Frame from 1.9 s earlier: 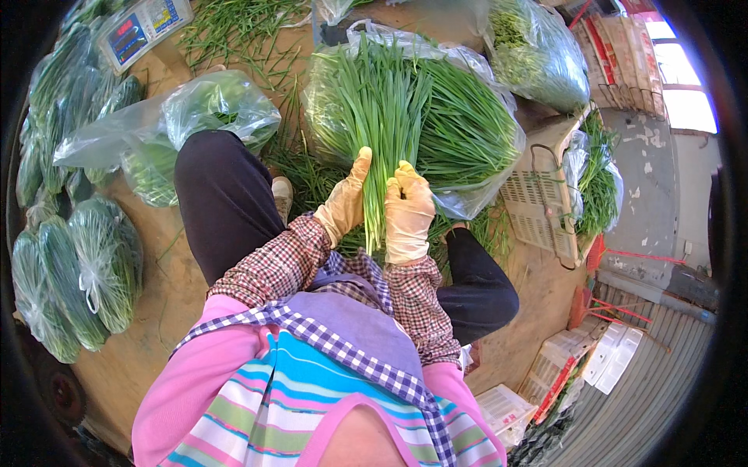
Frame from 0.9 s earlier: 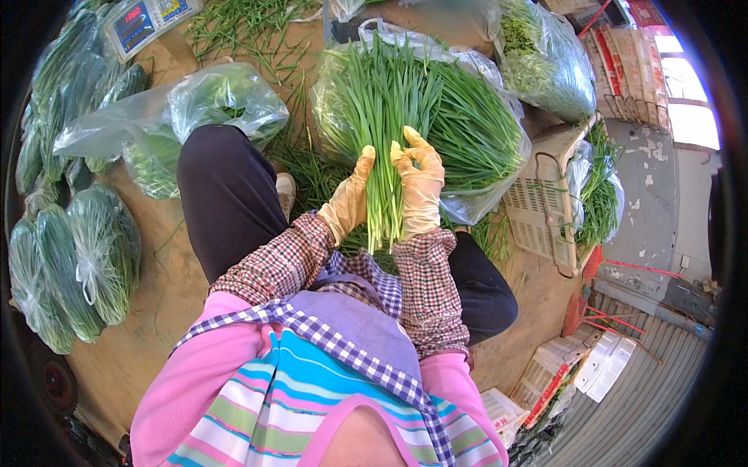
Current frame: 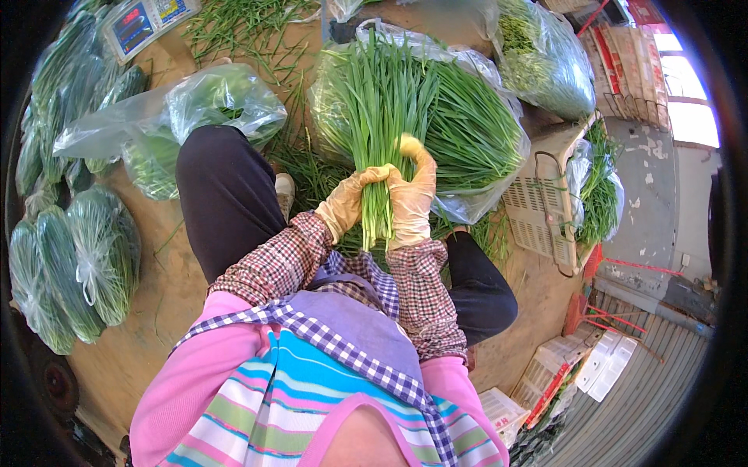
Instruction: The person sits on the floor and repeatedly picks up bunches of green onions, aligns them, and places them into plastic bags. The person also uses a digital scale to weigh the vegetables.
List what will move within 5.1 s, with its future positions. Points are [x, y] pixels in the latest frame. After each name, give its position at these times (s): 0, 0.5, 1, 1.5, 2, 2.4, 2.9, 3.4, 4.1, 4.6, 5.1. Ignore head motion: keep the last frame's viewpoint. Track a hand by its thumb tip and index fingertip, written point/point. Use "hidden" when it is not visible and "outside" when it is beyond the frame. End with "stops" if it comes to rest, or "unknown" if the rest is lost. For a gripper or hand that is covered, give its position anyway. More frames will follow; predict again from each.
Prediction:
bunch of green onions: [381, 126] [376, 127] [377, 128] [381, 128] [377, 108] [408, 68] [467, 43] outside [183, 114] [192, 107] [192, 107]
clear plastic bag of green onions: [185, 124] [185, 124] [185, 124] [185, 124] [185, 124] [185, 124] [185, 124] [196, 141] [210, 130] [189, 128] [177, 122]
left hand: [378, 166]/[395, 167] [370, 176]/[384, 171] [373, 171]/[391, 167] [378, 169]/[394, 167] [385, 158]/[398, 145] [401, 187]/[412, 147] [347, 121]/outside unknown
right hand: [392, 168]/[404, 147] [375, 162]/[390, 138] [403, 152]/[409, 137] [386, 253]/[377, 256] [380, 257]/[364, 263] [399, 245]/[432, 175] [333, 140]/[342, 35] [240, 70]/[234, 75] [291, 45]/[275, 52] [281, 18]/[265, 22] [380, 92]/[381, 92]

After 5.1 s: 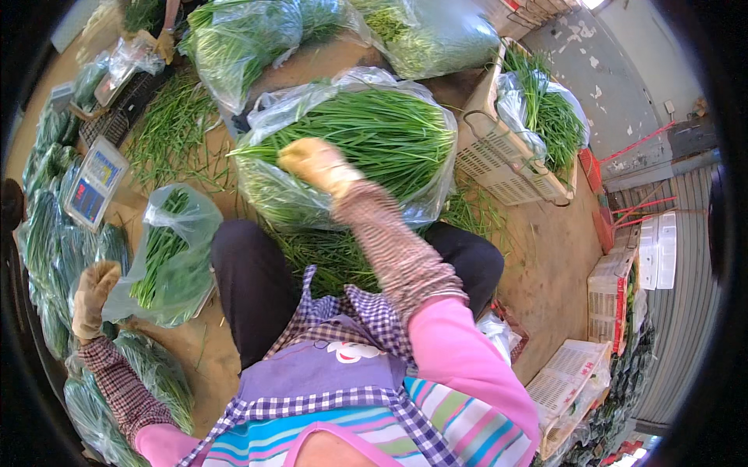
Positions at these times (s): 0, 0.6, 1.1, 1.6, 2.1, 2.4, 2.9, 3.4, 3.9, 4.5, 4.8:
bunch of green onions: hidden hidden [386, 158] [349, 154] [367, 163] [365, 156] [394, 151] [338, 191] [338, 191] [343, 181] [327, 186]
left hand: [112, 275]/[113, 269] [374, 223]/[373, 210] [391, 242]/[393, 225] [361, 180]/[375, 194] [337, 207]/[342, 188] [315, 204]/[322, 190] [355, 213]/[369, 205] [360, 233]/[372, 225] [354, 243]/[379, 219] [360, 229]/[367, 217] [345, 209]/[363, 207]
right hand: [286, 163]/[291, 160] [439, 172]/[436, 121] [443, 171]/[450, 155] [394, 196]/[411, 186] [411, 209]/[412, 212] [402, 208]/[425, 183] [437, 184]/[432, 185] [409, 212]/[393, 219] [459, 108]/[452, 93] [427, 199]/[420, 197] [451, 224]/[460, 230]

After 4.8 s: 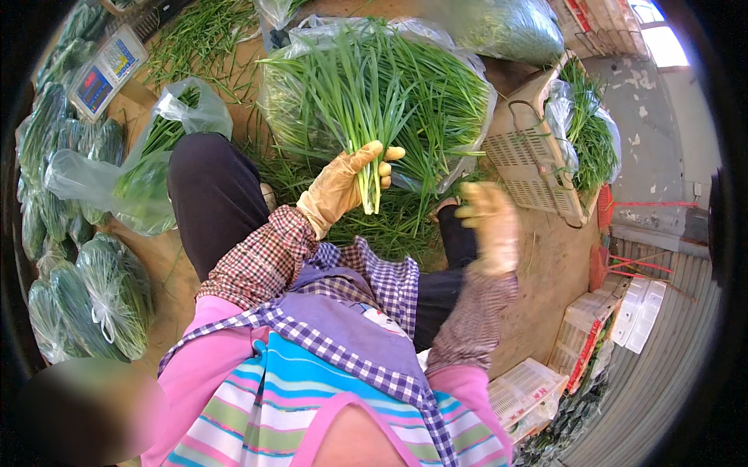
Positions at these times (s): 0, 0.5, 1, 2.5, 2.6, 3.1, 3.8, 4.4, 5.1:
bunch of green onions: [360, 117] [356, 115] [345, 114] [271, 80] [270, 79] [349, 120] [381, 125] [373, 121] [367, 116]
left hand: [373, 147]/[391, 151] [367, 142]/[387, 133] [358, 141]/[372, 140] [303, 110]/[316, 83] [301, 107]/[311, 81] [378, 152]/[383, 146] [386, 148]/[398, 150] [373, 138]/[397, 132] [381, 142]/[395, 136]
right hand: [477, 198]/[482, 208] [377, 183]/[379, 188] [508, 212]/[513, 198] [413, 179]/[430, 164] [438, 162]/[443, 157] [440, 145]/[433, 154] [414, 175]/[410, 177] [443, 200]/[441, 200] [389, 212]/[400, 206]

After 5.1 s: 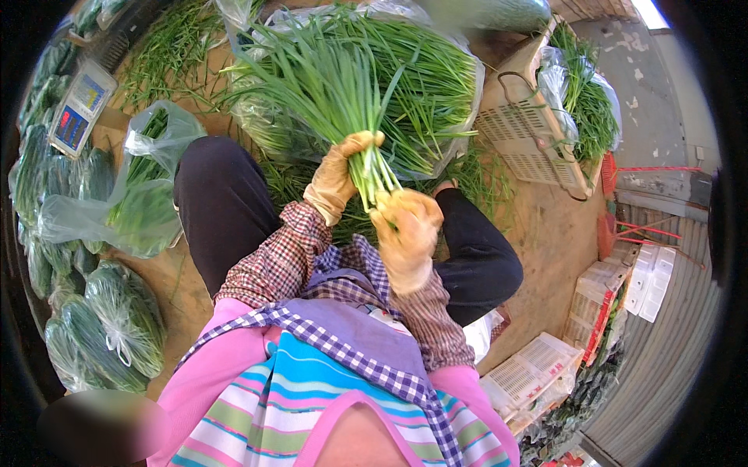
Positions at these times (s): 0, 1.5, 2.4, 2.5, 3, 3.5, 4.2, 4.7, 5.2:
bunch of green onions: [339, 111] [328, 109] [335, 114] [335, 115] [339, 113] [340, 112] [340, 113] [337, 114] [319, 111]
left hand: [358, 136]/[373, 127] [333, 136]/[367, 124] [338, 143]/[362, 131] [337, 138]/[359, 129] [337, 132]/[357, 126] [341, 132]/[358, 127] [340, 132]/[363, 125] [343, 135]/[375, 114] [313, 130]/[358, 104]
right hand: [375, 210]/[385, 203] [365, 166]/[372, 146] [397, 137]/[389, 129] [395, 141]/[383, 137] [398, 160]/[395, 152] [398, 166]/[386, 132] [391, 164]/[395, 135] [410, 155]/[402, 153] [501, 206]/[487, 195]

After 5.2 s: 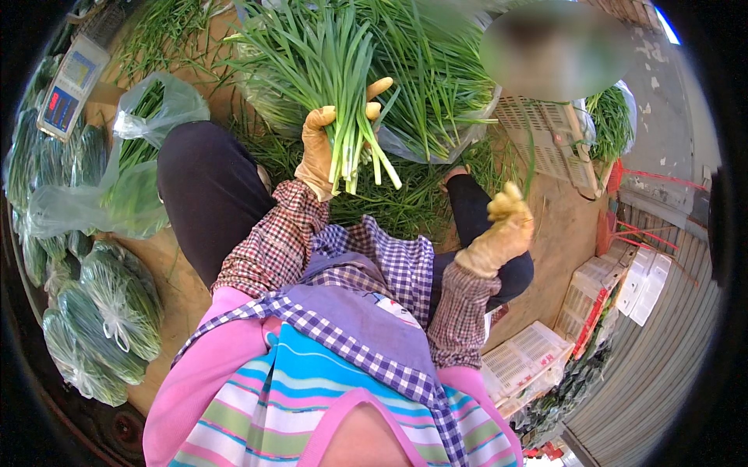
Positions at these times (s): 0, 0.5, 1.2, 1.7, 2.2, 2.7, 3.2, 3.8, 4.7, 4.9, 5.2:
bunch of green onions: [339, 88] [346, 90] [357, 95] [357, 95] [355, 90] [361, 88] [356, 91] [339, 92] [318, 98] [323, 100] [311, 96]
left hand: [332, 109]/[382, 82] [345, 117]/[386, 90] [365, 122]/[391, 96] [372, 118]/[387, 95] [366, 113]/[385, 101] [385, 118]/[394, 115] [378, 125]/[392, 118] [348, 119]/[382, 96] [328, 137]/[375, 96] [331, 143]/[375, 104] [330, 141]/[368, 98]
right hand: [521, 204]/[506, 190] [369, 182]/[395, 131] [401, 158]/[412, 150] [400, 166]/[409, 157] [409, 215]/[427, 197] [399, 162]/[413, 158] [381, 158]/[389, 153] [408, 219]/[412, 220] [359, 142]/[356, 152] [355, 152]/[349, 157] [409, 192]/[401, 192]

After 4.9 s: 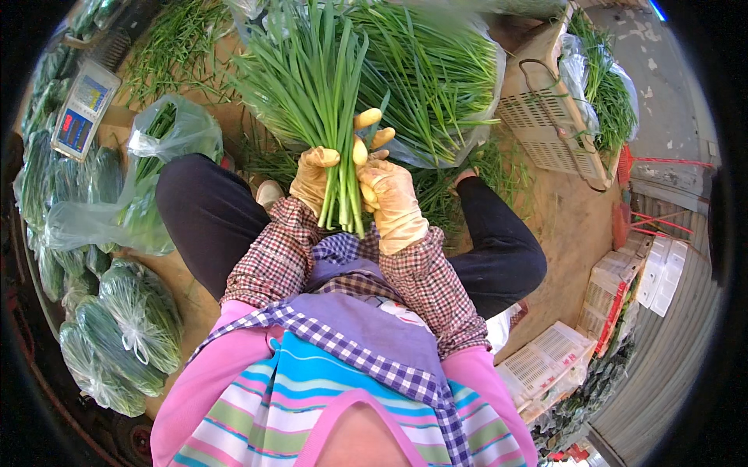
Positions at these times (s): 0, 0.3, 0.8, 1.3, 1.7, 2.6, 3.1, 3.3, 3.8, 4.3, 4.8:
bunch of green onions: [325, 114] [314, 111] [223, 85] [279, 95] [296, 88] [327, 114] [307, 101] [312, 87] [445, 127] [463, 131] [356, 116]
left hand: [335, 154]/[374, 114] [334, 152]/[367, 109] [235, 126]/[287, 44] [303, 132]/[322, 93] [332, 134]/[349, 99] [350, 145]/[379, 109] [351, 150]/[364, 121] [370, 174]/[376, 148] [404, 212]/[402, 112] [379, 195]/[389, 170] [384, 192]/[382, 171]
right hand: [360, 162]/[355, 166] [413, 195]/[407, 197] [396, 221]/[396, 222] [426, 153]/[446, 144] [488, 120]/[472, 130] [390, 168]/[396, 165] [420, 199]/[428, 199] [404, 210]/[426, 169] [430, 172]/[415, 114] [428, 187]/[422, 110] [404, 139]/[409, 136]

